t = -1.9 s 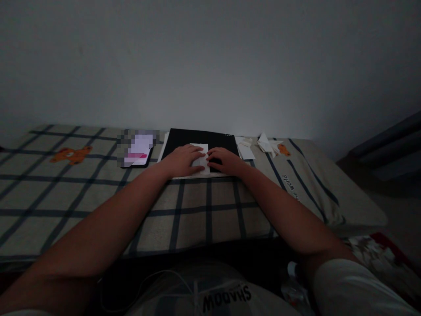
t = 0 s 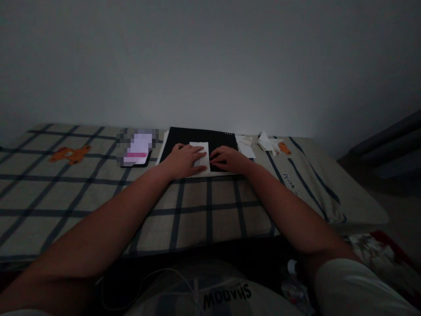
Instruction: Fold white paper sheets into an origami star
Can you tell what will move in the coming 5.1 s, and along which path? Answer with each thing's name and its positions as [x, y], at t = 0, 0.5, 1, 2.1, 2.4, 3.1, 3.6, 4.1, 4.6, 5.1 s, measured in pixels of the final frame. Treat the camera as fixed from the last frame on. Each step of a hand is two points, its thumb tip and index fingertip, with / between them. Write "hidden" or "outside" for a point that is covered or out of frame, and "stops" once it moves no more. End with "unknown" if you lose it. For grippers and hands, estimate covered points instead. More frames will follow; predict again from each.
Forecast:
right hand: [213, 164]/[209, 166] [213, 166]/[209, 166] [212, 166]/[211, 167] [208, 166]/[204, 156] [208, 166]/[205, 155] [207, 170]/[204, 158] [208, 170]/[204, 159] [207, 169]/[204, 157] [207, 166]/[204, 153] [209, 165]/[205, 160]

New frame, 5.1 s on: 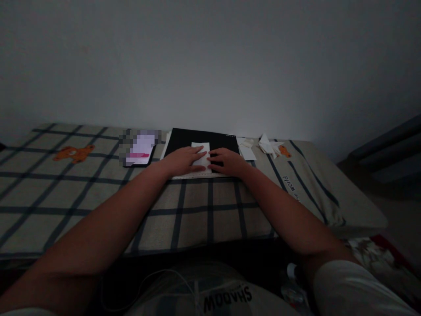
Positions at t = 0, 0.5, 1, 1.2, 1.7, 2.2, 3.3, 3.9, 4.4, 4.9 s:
left hand: [204, 169]/[206, 153] [203, 169]/[209, 154] [204, 167]/[209, 154] [205, 162]/[208, 155] [204, 162]/[205, 151] [202, 152]/[202, 150] [204, 163]/[204, 151] stops

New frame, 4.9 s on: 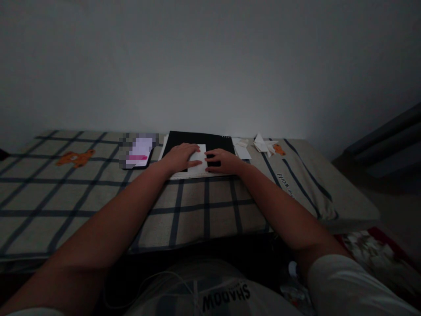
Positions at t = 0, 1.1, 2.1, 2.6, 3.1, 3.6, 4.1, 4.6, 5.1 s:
folded white paper strip: [197, 159] [198, 159] [197, 159] [197, 160] [198, 160] [200, 161] [201, 160] [205, 157] [205, 154]
left hand: [200, 162]/[200, 152] [198, 151]/[199, 151] [200, 169]/[200, 151] [200, 174]/[200, 152] [200, 165]/[200, 152] [201, 167]/[204, 155] [202, 166]/[206, 160] [201, 170]/[203, 162] [197, 150]/[200, 150]
right hand: [208, 171]/[204, 163] [208, 171]/[205, 162] [208, 171]/[204, 163] [208, 174]/[204, 162] [208, 169]/[204, 162] [209, 164]/[206, 162] [208, 165]/[204, 161] [211, 163]/[209, 162] [214, 151]/[210, 149]

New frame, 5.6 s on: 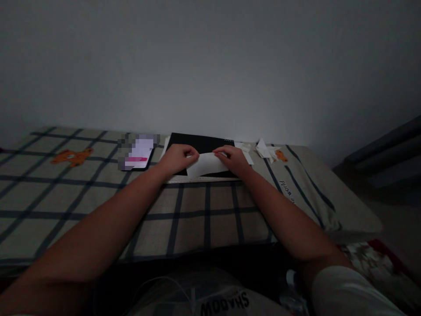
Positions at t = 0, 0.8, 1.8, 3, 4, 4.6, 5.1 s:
folded white paper strip: [207, 163] [203, 160] [207, 155] [205, 156] [207, 165] stops
left hand: [199, 156]/[200, 158] [197, 154]/[198, 156] [199, 149]/[201, 144] [202, 150]/[200, 151] [204, 150]/[202, 152] [202, 148]/[200, 151] [201, 147]/[200, 150]
right hand: [215, 154]/[212, 153] [210, 167]/[209, 166] [215, 157]/[215, 157] [209, 159]/[210, 160] stops

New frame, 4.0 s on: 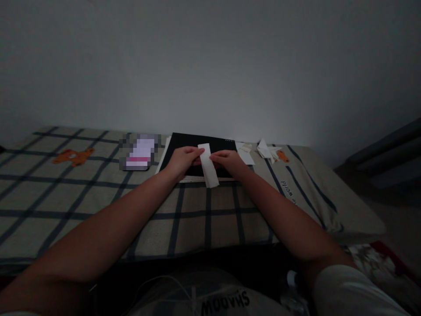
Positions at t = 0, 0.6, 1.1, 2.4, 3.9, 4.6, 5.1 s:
folded white paper strip: [208, 165] [209, 166] [209, 167] [210, 167] [208, 159] [209, 158] [209, 154]

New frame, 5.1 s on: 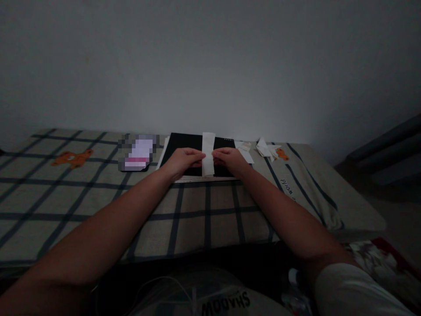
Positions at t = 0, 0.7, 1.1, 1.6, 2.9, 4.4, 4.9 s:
folded white paper strip: [208, 154] [208, 149] [208, 146] [207, 144] [210, 138] [208, 155] [208, 159]

